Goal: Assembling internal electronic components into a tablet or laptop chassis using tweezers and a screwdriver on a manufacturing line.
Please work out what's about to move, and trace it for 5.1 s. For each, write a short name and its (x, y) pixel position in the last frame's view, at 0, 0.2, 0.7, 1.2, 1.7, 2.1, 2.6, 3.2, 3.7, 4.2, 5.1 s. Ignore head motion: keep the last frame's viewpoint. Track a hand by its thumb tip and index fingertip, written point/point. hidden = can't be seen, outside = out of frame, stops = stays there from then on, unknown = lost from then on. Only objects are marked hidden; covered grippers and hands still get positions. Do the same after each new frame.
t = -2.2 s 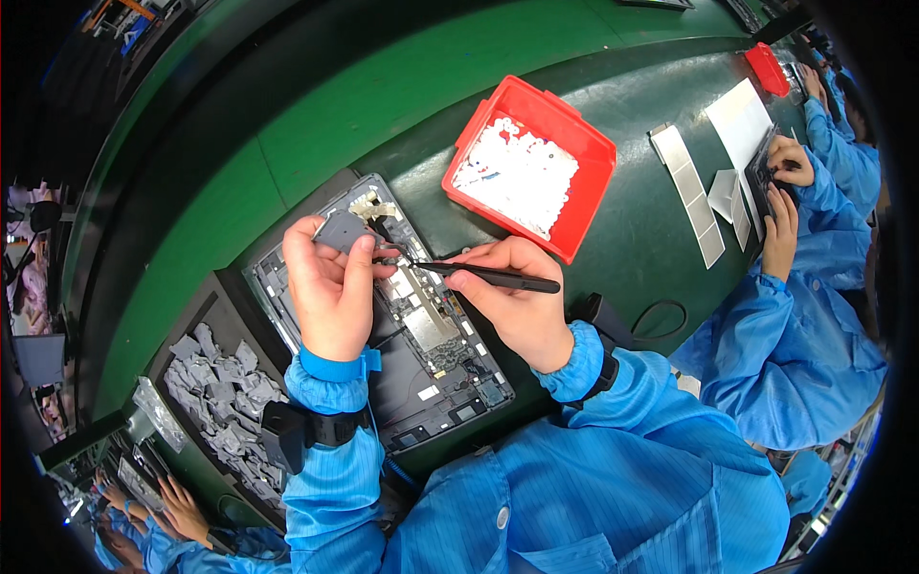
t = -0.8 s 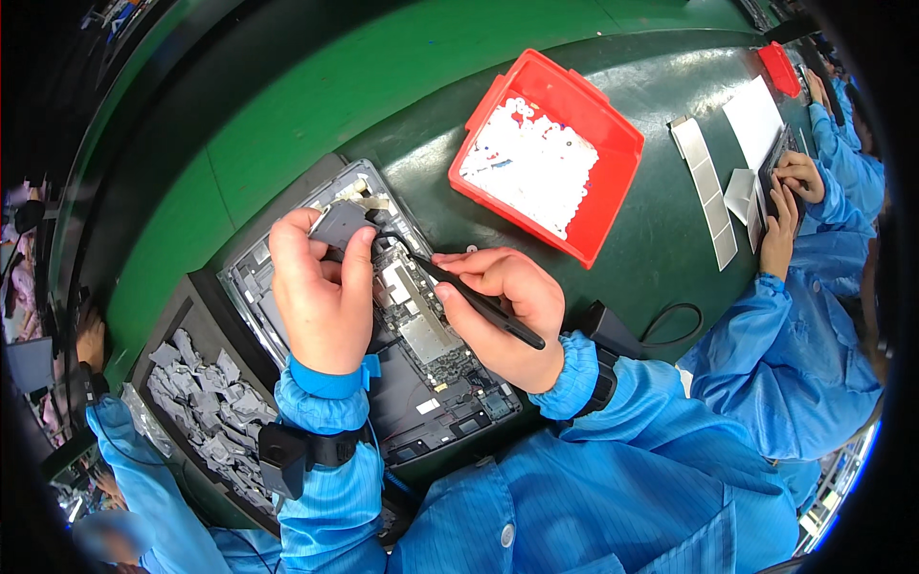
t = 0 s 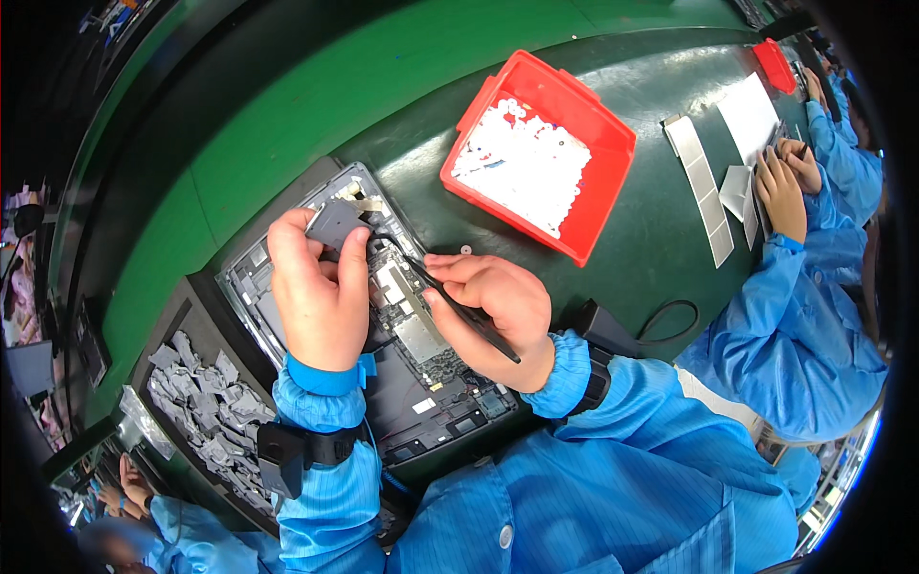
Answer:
black tweezers: (459, 307) (457, 307) (453, 300) (509, 390) (500, 376) (635, 298) hidden hidden outside (388, 367) (567, 272)
open tablet chassis: (385, 330) (385, 330) (385, 330) (374, 326) (368, 332) (224, 123) (210, 146) (161, 189) stops
open tablet chassis: hidden hidden hidden outside outside outside outside outside outside (512, 454) (376, 345)
left hand: (359, 232)/(318, 216) (381, 245)/(314, 215) (384, 254)/(317, 200) (303, 207)/(277, 194) (282, 171)/(268, 191) (125, 137)/(145, 146) (135, 208)/(134, 198) (182, 370)/(161, 351) (150, 367)/(106, 338) (429, 469)/(426, 411) (387, 346)/(393, 318)
right hand: (433, 294)/(455, 297) (432, 297)/(453, 297) (428, 293)/(452, 292) (474, 397)/(485, 372) (497, 381)/(478, 379) (601, 305)/(620, 278) outside outside outside (473, 409)/(430, 380) (520, 298)/(506, 290)

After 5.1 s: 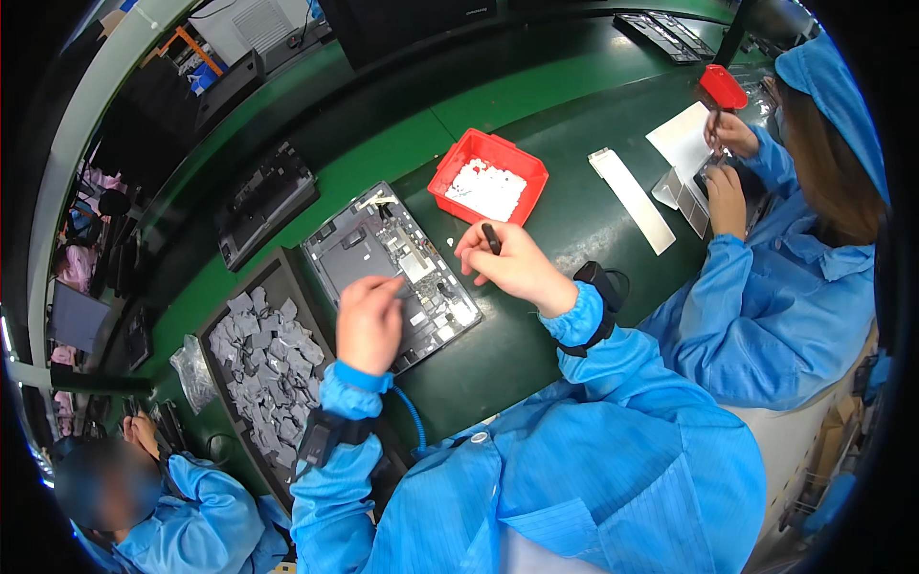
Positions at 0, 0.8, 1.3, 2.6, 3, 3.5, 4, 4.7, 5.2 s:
black tweezers: (491, 240) (457, 315) (492, 246) (476, 313) (473, 321) (468, 330) (476, 330) (485, 315) (491, 304)
left hand: (393, 305)/(398, 282) (431, 327)/(428, 321) (429, 326)/(429, 321) (421, 329)/(420, 322) (437, 342)/(435, 332) (439, 352)/(440, 338) (437, 361)/(438, 349) (430, 356)/(437, 347) (381, 339)/(394, 314)
right hand: (463, 253)/(457, 253) (443, 323)/(439, 315) (486, 245)/(483, 235) (453, 327)/(460, 312) (452, 329)/(463, 317) (450, 336)/(461, 325) (456, 336)/(471, 325) unknown

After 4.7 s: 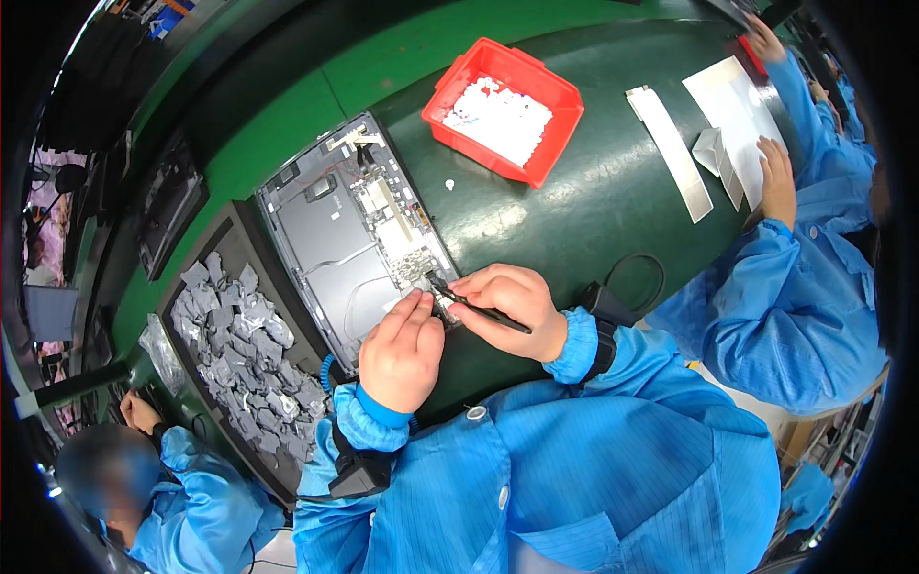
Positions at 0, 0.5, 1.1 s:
black tweezers: (496, 285) (504, 271) (478, 240)
left hand: (424, 329)/(432, 319) (362, 310)/(376, 279) (260, 312)/(255, 292)

